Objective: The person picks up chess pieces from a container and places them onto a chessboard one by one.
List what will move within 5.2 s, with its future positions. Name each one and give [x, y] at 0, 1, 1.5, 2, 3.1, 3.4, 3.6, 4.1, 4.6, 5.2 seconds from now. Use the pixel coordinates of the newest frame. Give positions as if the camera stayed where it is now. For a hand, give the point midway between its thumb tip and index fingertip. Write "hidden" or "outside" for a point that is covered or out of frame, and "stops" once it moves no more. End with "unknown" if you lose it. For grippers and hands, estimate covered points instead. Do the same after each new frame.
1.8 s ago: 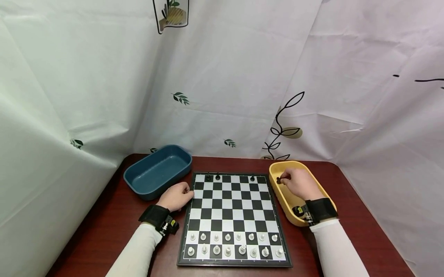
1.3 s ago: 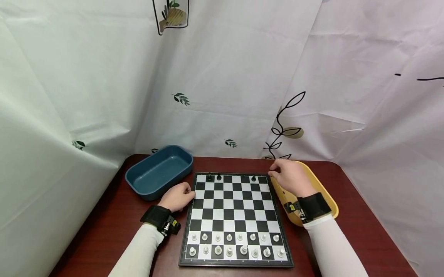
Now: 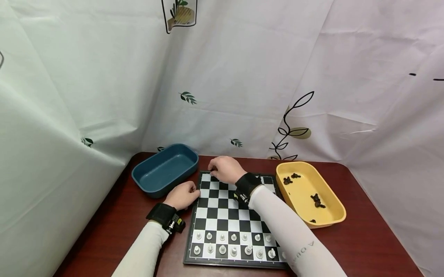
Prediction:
right hand: [210, 173] [205, 175] [204, 174] [218, 166] [290, 171] [291, 177] [290, 181] [288, 187] [291, 189] [295, 189]

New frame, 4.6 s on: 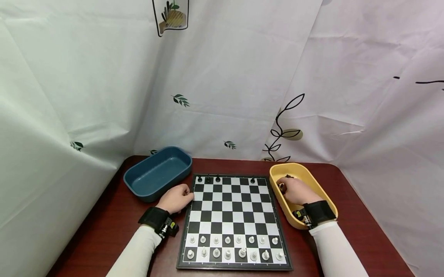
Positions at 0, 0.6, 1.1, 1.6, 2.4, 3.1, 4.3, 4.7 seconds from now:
black chess king: [282, 186] [283, 183] [286, 180] [285, 178] [262, 169] [241, 168] [237, 173] [235, 177]
right hand: [284, 190] [288, 190] [288, 183] [287, 181] [262, 172] [241, 171] [237, 175] [236, 178]

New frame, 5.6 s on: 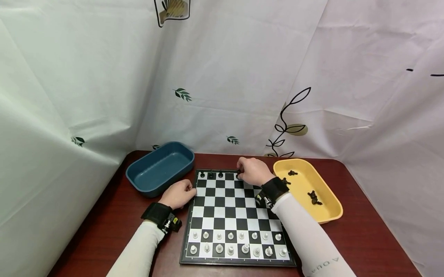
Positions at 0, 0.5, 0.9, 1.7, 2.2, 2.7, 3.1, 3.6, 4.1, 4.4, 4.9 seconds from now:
black chess rook: [286, 182] [286, 182] [286, 182] [286, 182] [285, 183] [287, 184] [284, 181] [282, 178] [283, 173] [278, 172] [271, 173]
right hand: [239, 173] [260, 167] [288, 170] [285, 184] [287, 188] [289, 189] [288, 186] [286, 182] [286, 175] [282, 173] [274, 173]

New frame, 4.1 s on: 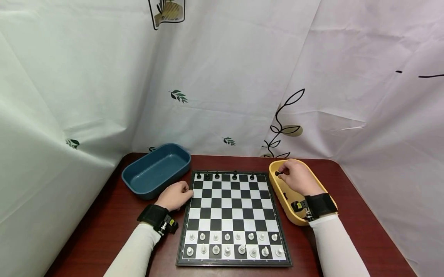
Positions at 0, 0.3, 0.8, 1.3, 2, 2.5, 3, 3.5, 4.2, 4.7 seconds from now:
black chess rook: [278, 173] [274, 172] [267, 173] [262, 174] stops
right hand: [282, 175] [278, 174] [270, 173] [264, 176] [265, 177] [263, 176] [277, 166] [284, 185] [283, 193] [283, 193]

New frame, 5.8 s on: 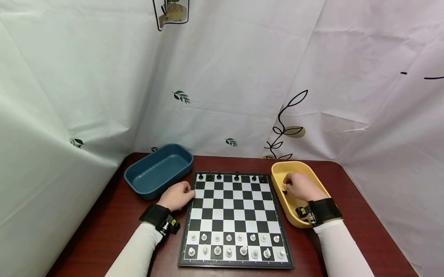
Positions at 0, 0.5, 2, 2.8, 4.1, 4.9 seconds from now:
black chess pawn: [288, 182] [289, 176] [249, 172] [204, 182] [199, 184] [199, 185]
right hand: [288, 187] [289, 179] [249, 172] [205, 185] [200, 184] [249, 172]

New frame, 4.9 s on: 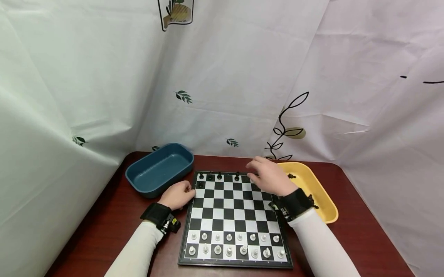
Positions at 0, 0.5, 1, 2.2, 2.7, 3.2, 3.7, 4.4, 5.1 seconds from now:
black chess pawn: hidden hidden hidden [284, 188] [284, 189] [285, 187] [289, 176] [240, 172] [212, 180]
right hand: [249, 172] [285, 173] [286, 188] [286, 195] [285, 196] [286, 194] [288, 180] [240, 172] [212, 182]

